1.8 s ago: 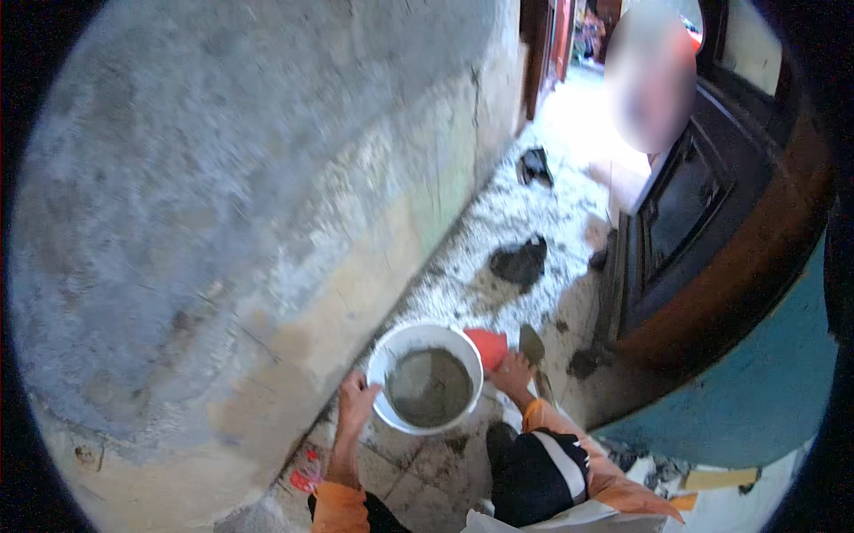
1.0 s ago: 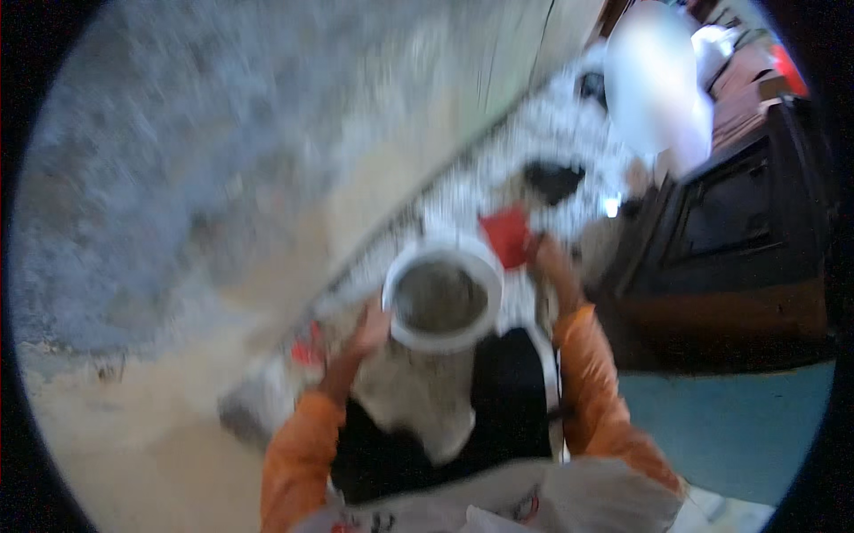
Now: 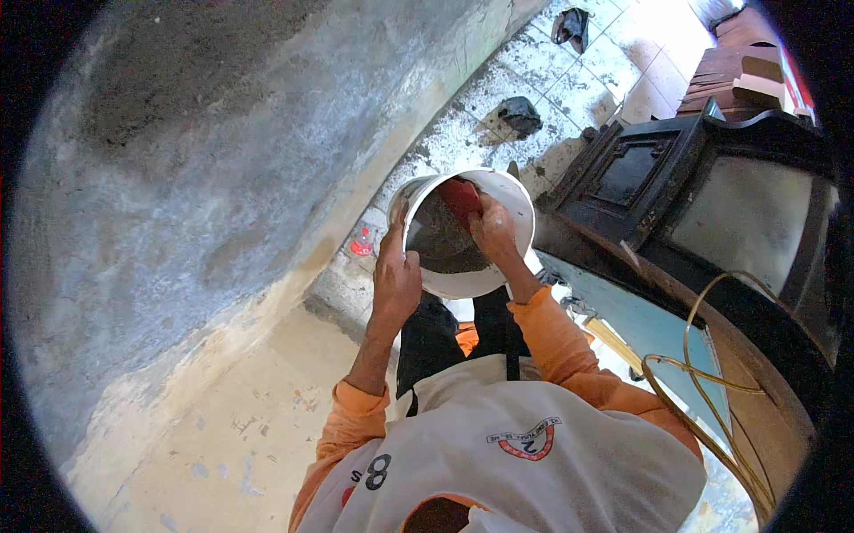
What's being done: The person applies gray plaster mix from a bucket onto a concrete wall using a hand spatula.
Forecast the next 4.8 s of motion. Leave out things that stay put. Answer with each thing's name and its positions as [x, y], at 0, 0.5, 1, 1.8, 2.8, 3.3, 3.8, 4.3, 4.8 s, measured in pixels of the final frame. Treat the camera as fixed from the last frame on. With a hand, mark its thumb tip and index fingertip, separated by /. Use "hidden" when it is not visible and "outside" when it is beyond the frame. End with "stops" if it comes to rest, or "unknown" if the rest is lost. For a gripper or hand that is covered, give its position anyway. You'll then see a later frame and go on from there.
white plastic bucket of plaster: [466, 233] [462, 214] [406, 219] [377, 207] [362, 221] [347, 216] [345, 229] [351, 223] [344, 227]
red plastic spatula: [460, 201] [431, 201] [403, 213] [374, 86] hidden hidden outside outside hidden
left hand: [407, 254]/[401, 209] [397, 242]/[391, 194] [346, 240]/[348, 195] [325, 246]/[321, 207] [319, 253]/[317, 215] [306, 251]/[306, 219] [306, 267]/[296, 231] [308, 262]/[299, 225] [306, 271]/[294, 232]
right hand: [473, 216]/[472, 195] [429, 205]/[427, 187] [416, 215]/[412, 194] [397, 98]/[390, 80] unknown

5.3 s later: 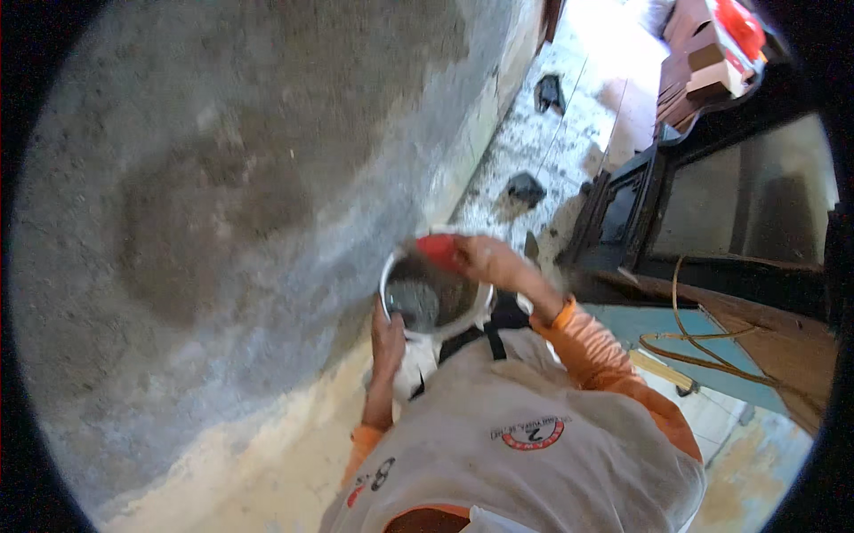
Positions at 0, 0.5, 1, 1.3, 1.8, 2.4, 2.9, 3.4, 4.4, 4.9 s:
white plastic bucket of plaster: [435, 286] [465, 269] [487, 264] [496, 267] [483, 273] [433, 238] [424, 226] [436, 211] [421, 263] [406, 284]
red plastic spatula: [435, 249] [445, 244] [500, 250] [460, 262] [476, 279] [468, 241] [450, 194] [447, 146] outside outside
left hand: [394, 318]/[388, 290] [414, 288]/[407, 252] [436, 276]/[430, 243] [445, 267]/[444, 233] [433, 280]/[426, 249] [393, 272]/[385, 246] [391, 256]/[385, 229] [395, 246]/[384, 217] [382, 296]/[381, 267] [376, 325]/[361, 297]
right hand: [458, 262]/[453, 250] [465, 239]/[455, 227] [457, 257]/[458, 250] [461, 258]/[457, 254] [469, 262]/[459, 255] [475, 224]/[469, 221] [466, 166]/[454, 161] [470, 116]/[458, 113] outside outside

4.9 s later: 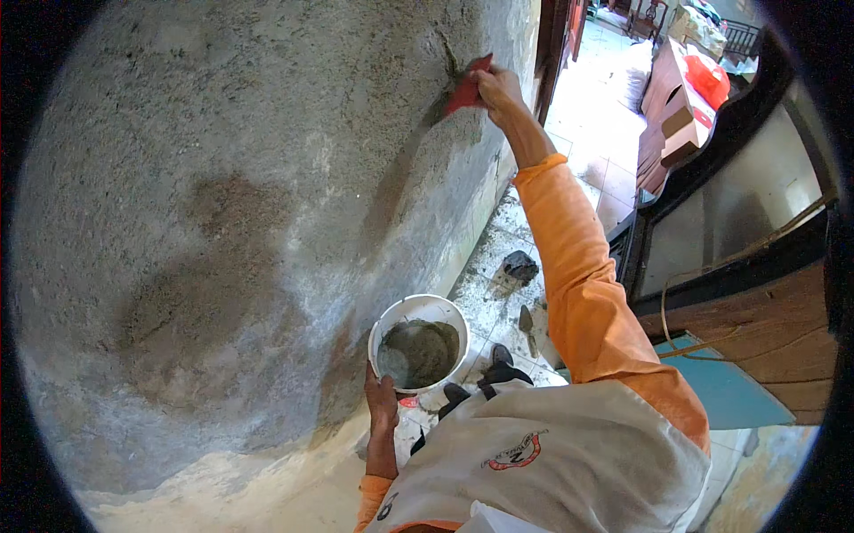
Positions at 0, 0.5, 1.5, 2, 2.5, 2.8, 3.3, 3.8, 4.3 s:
white plastic bucket of plaster: [419, 344] [426, 347] [419, 362] stops
red plastic spatula: [462, 89] [432, 58] [487, 71] [410, 40] [425, 142] [453, 56] [439, 106] [372, 129] [391, 84]
left hand: [390, 380]/[375, 355] [396, 381]/[382, 356] [391, 397]/[376, 371] [394, 399]/[379, 375] [386, 392]/[371, 367] [389, 399]/[372, 374] [394, 397]/[378, 372] stops
right hand: [469, 76]/[468, 73] [431, 38]/[433, 28] [498, 74]/[504, 67] [402, 83]/[407, 43] [435, 183]/[439, 145] [453, 93]/[456, 65] [452, 151]/[457, 117] [377, 176]/[376, 133] [390, 128]/[391, 89]

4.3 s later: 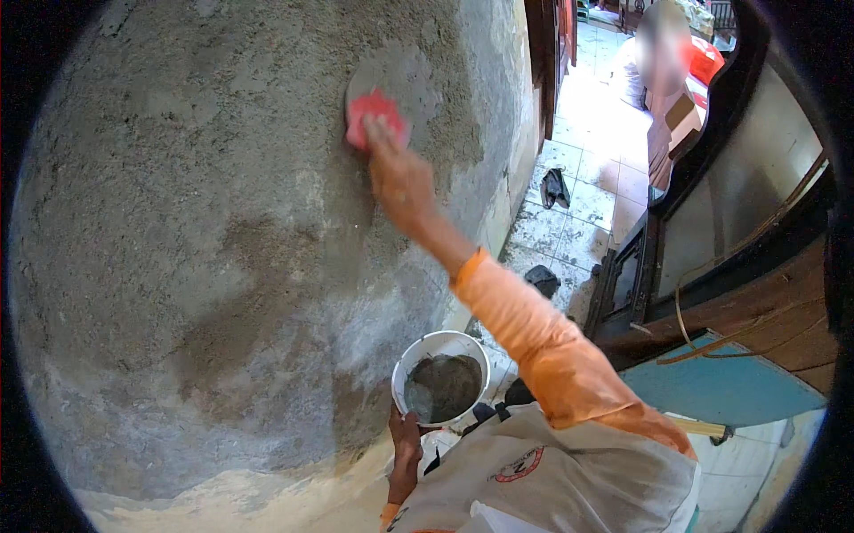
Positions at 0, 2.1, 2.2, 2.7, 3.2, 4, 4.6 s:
white plastic bucket of plaster: [442, 378] [520, 350] [515, 350] [473, 323] [466, 328] [435, 372] [433, 384]
red plastic spatula: [375, 113] [510, 370] [503, 366] [494, 323] [473, 266] [328, 137] [427, 87]
left hand: [415, 416]/[401, 395] [477, 355]/[473, 330] [475, 357]/[470, 332] [440, 349]/[435, 322] [429, 358]/[423, 335] [403, 396]/[399, 373] [405, 416]/[391, 390]
right hand: [381, 157]/[375, 118] [489, 362]/[480, 356] [495, 360]/[484, 352] [498, 307]/[489, 300] [490, 243]/[482, 236] [356, 176]/[349, 139] [432, 101]/[434, 84]

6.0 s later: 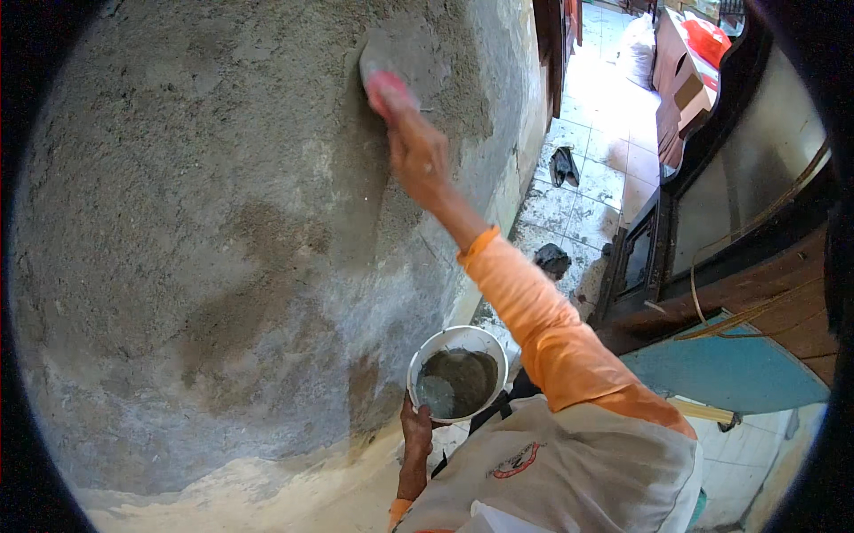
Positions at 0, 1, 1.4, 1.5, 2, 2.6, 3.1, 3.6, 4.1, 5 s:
white plastic bucket of plaster: [456, 374] [459, 365] [464, 361] [465, 362] [461, 363] [463, 364] [471, 355] [475, 346] [474, 346] [465, 359]
red plastic spatula: [386, 83] [391, 167] [396, 70] [377, 128] [380, 92] [454, 17] [432, 99] [397, 86] [417, 25] [389, 150]
left hand: [426, 409]/[411, 385] [428, 397]/[413, 369] [432, 396]/[418, 372] [432, 395]/[418, 371] [433, 397]/[416, 371] [436, 399]/[419, 374] [441, 390]/[424, 365] [446, 384]/[427, 362] [445, 381]/[429, 359] [442, 393]/[424, 369]
right hand: [396, 128]/[390, 92] [425, 192]/[418, 159] [406, 114]/[397, 81] [395, 163]/[382, 128] [401, 142]/[386, 107] [462, 49]/[462, 28] [454, 123]/[447, 90] [406, 123]/[399, 86] [435, 69]/[431, 32] [404, 182]/[396, 145]

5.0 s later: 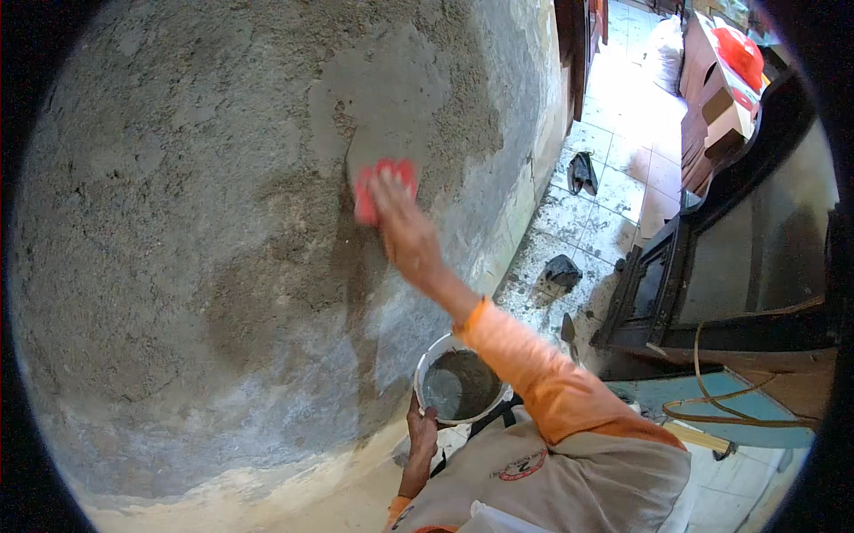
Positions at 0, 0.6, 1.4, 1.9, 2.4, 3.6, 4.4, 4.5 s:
white plastic bucket of plaster: [462, 378] [468, 372] [469, 378] [511, 372] [526, 364] [452, 373] [431, 392] [432, 392]
red plastic spatula: [380, 180] [383, 140] [441, 279] [538, 358] [513, 366] [432, 139] [411, 111] [377, 100]
left hand: [435, 410]/[421, 385] [437, 406]/[423, 381] [442, 406]/[431, 384] [469, 392]/[458, 368] [487, 377]/[481, 350] [415, 397]/[411, 371] [400, 421]/[387, 397] [401, 421]/[388, 396]
right hand: [398, 213]/[386, 176] [398, 177]/[381, 142] [463, 310]/[451, 277] [499, 366]/[495, 357] [507, 361]/[496, 351] [440, 130]/[457, 109] [433, 157]/[431, 119] [407, 148]/[399, 110]

